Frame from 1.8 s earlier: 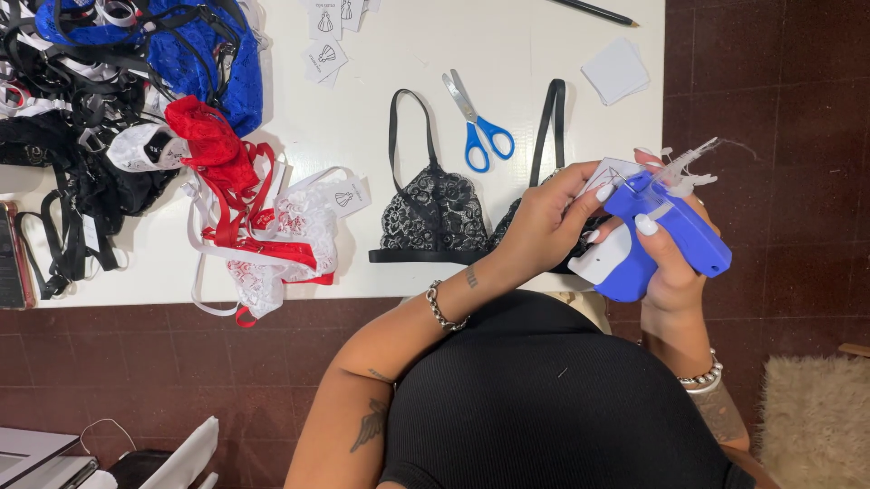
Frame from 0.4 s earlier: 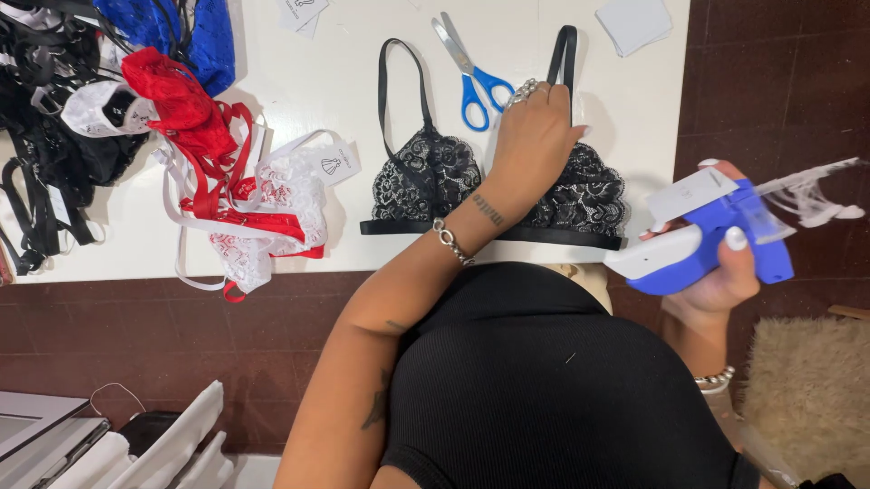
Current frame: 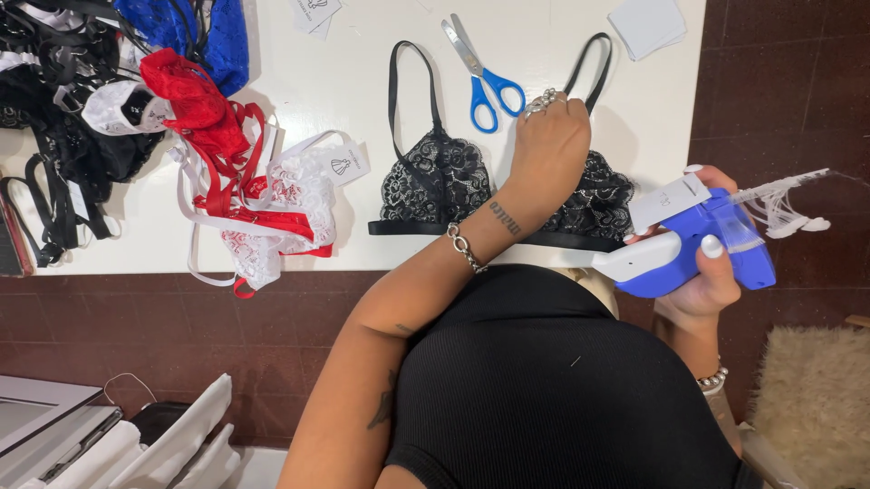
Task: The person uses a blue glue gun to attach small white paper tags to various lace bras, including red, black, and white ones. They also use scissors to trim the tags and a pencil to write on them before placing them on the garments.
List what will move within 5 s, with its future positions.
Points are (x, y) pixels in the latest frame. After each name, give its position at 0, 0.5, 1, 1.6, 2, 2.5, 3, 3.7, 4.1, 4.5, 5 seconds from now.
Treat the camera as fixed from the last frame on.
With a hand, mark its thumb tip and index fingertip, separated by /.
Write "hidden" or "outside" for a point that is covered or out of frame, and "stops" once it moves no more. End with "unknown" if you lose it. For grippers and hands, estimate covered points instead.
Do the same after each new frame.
blue tagging gun: (696, 247) (672, 247) (653, 224) (636, 219) stops
black lace bra: (489, 201) (490, 197) (490, 195) (480, 192) (480, 194) (480, 195) (489, 192) (489, 185) (490, 187) (489, 183) (484, 183)
white paper tag with red writing: (666, 202) (644, 207) (626, 188) hidden hidden hidden hidden hidden hidden hidden hidden
left hand: (556, 139)/(572, 128) (562, 141)/(595, 88) (597, 152)/(605, 136) (591, 165)/(617, 143) (575, 180)/(624, 155) (581, 204)/(630, 160) (605, 173)/(600, 119) (606, 166)/(610, 150) (607, 160)/(622, 147) (601, 169)/(624, 154) (591, 182)/(627, 160)
right hand: (704, 241)/(699, 175) (680, 244)/(675, 179) (652, 215)/(668, 178) (624, 206)/(634, 209) (616, 201)/(634, 213) (615, 200)/(632, 210) (624, 205)/(639, 200) (630, 209)/(655, 192) (629, 205)/(659, 176) (633, 209)/(648, 194) (637, 203)/(606, 216)

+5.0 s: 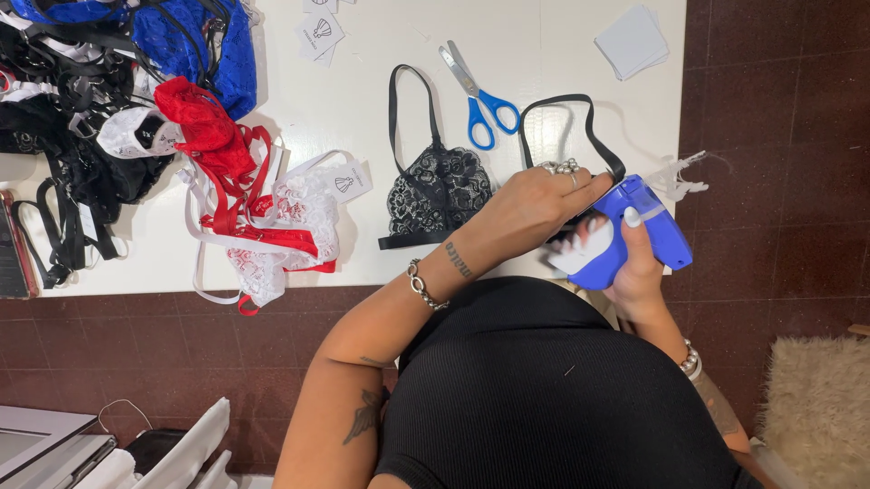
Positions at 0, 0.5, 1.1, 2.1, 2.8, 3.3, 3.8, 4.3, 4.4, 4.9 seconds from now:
blue tagging gun: (628, 231) (624, 229) (743, 165) (511, 92) stops
black lace bra: (478, 198) (476, 201) (508, 204) (475, 203) (479, 206) (483, 214) (463, 192) (451, 206) (447, 216) (440, 237)
white paper tag with red writing: hidden hidden (568, 164) (545, 163) (544, 172) (543, 173) (524, 163) (512, 164) (500, 164) hidden
left hand: (581, 196)/(614, 174) (595, 200)/(612, 175) (545, 163)/(537, 150) (473, 240)/(475, 231) (461, 236)/(465, 229) (473, 245)/(460, 234) (440, 215)/(438, 203) (421, 198)/(433, 187) (404, 196)/(430, 192) (365, 225)/(413, 193)
right hand: (626, 215)/(598, 228) (621, 207)/(592, 213) (693, 174)/(720, 127) (531, 173)/(561, 174) (489, 256)/(490, 236) (507, 238)/(504, 245) (438, 248)/(430, 242) (460, 252)/(456, 244) (495, 217)/(500, 229) (557, 129)/(556, 93)

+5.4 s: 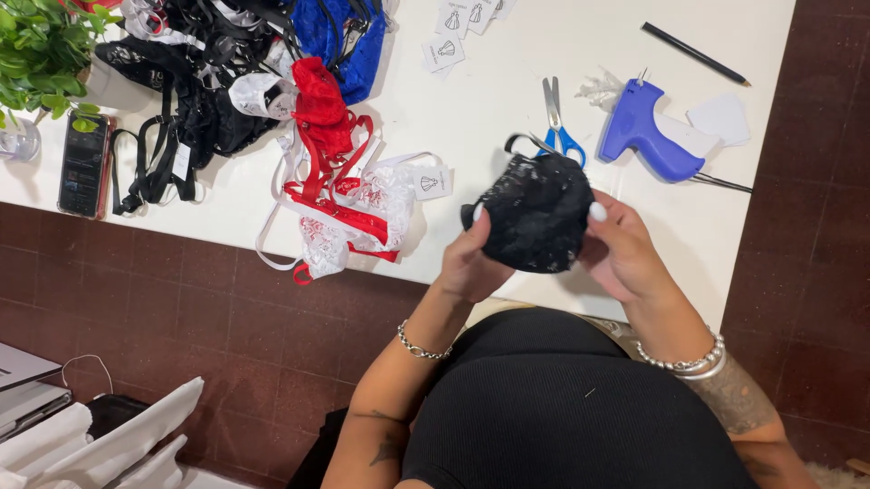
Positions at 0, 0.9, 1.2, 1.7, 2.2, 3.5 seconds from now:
black lace bra: (536, 213) (542, 224) (542, 215) (529, 208) (521, 206) (464, 214)
white paper tag with red writing: hidden (567, 155) (578, 149) (584, 139) (536, 162) (483, 222)
left hand: (483, 209)/(534, 189) (547, 223)/(533, 228) (539, 225)/(553, 214) (531, 199)/(540, 177) (515, 171)/(526, 158) (450, 227)/(458, 218)
right hand: (593, 207)/(572, 199) (625, 148)/(612, 144) (570, 132)/(573, 124) (590, 129)/(594, 90) (549, 159)/(579, 149) (521, 139)/(479, 144)

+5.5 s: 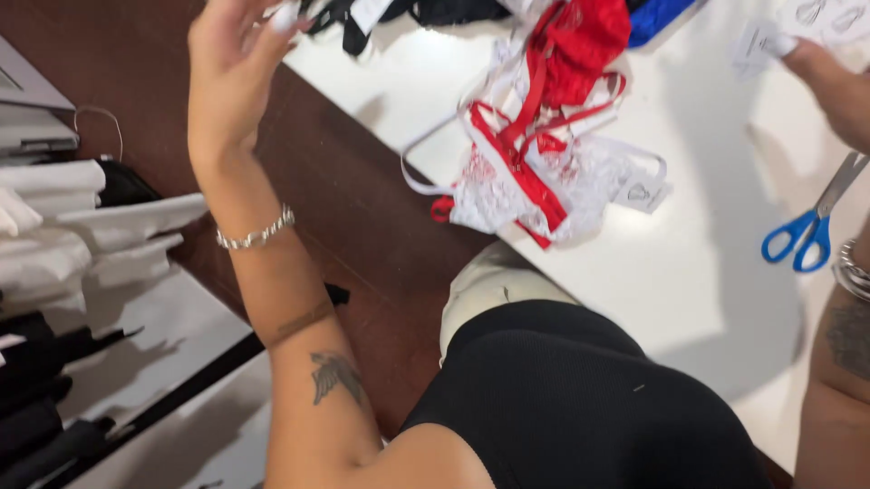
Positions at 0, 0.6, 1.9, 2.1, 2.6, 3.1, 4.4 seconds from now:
white lace bra: (551, 190) (534, 212) (529, 190) (501, 184) (507, 177) (497, 167) (497, 167)
white lace thong: outside outside outside outside outside outside (733, 352)
right hand: (780, 38)/(769, 32) (666, 226)/(663, 230) (633, 195)/(633, 199) (597, 190)/(606, 180) outside unknown

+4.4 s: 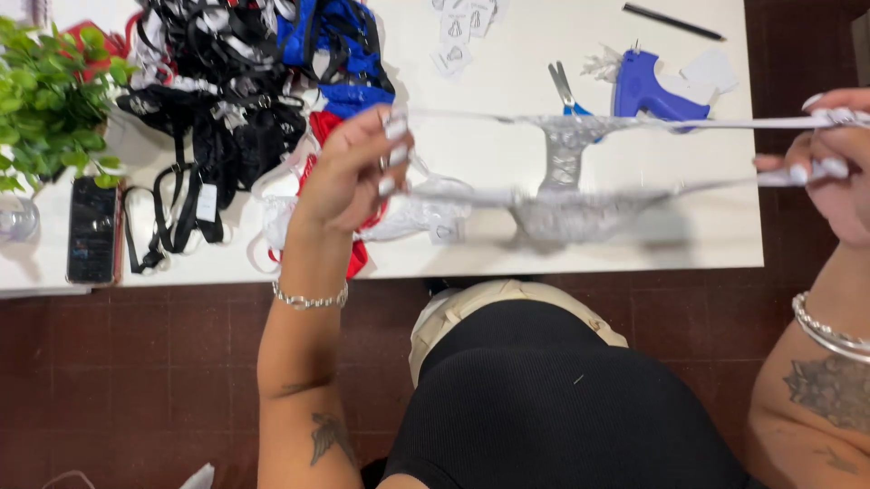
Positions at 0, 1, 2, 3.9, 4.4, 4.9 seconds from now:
white lace thong: (578, 190) (553, 184) (553, 169) hidden hidden hidden
left hand: (396, 138)/(396, 136) (440, 240)/(447, 206) (511, 230)/(532, 203) (298, 258)/(301, 254) (339, 221)/(343, 215) (452, 226)/(458, 222)
right hand: (834, 124)/(821, 102) (686, 219)/(686, 202) (544, 117)/(541, 92) unknown

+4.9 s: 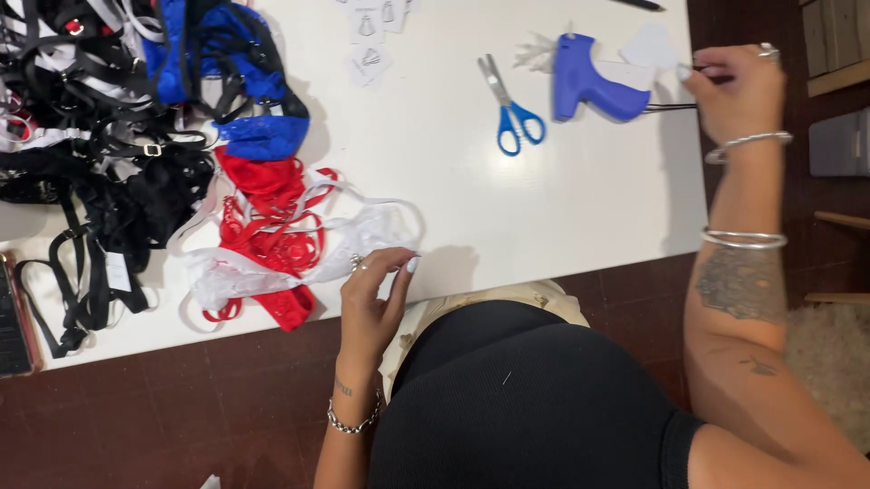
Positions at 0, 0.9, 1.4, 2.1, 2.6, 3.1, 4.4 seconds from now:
blank white paper tag: (650, 49) (659, 48) (642, 53) (646, 52) (646, 53) (665, 45) (524, 214)
left hand: (407, 266)/(413, 259) (528, 283)/(528, 267) (510, 259)/(511, 246) (503, 260)/(505, 243) (504, 262)/(509, 248) (506, 263)/(509, 247) (523, 260)/(522, 227)
right hand: (686, 72)/(698, 55) (643, 78)/(692, 44) (641, 75)/(667, 55) (639, 77)/(665, 53) (646, 79)/(671, 60) (688, 61)/(682, 66) unknown

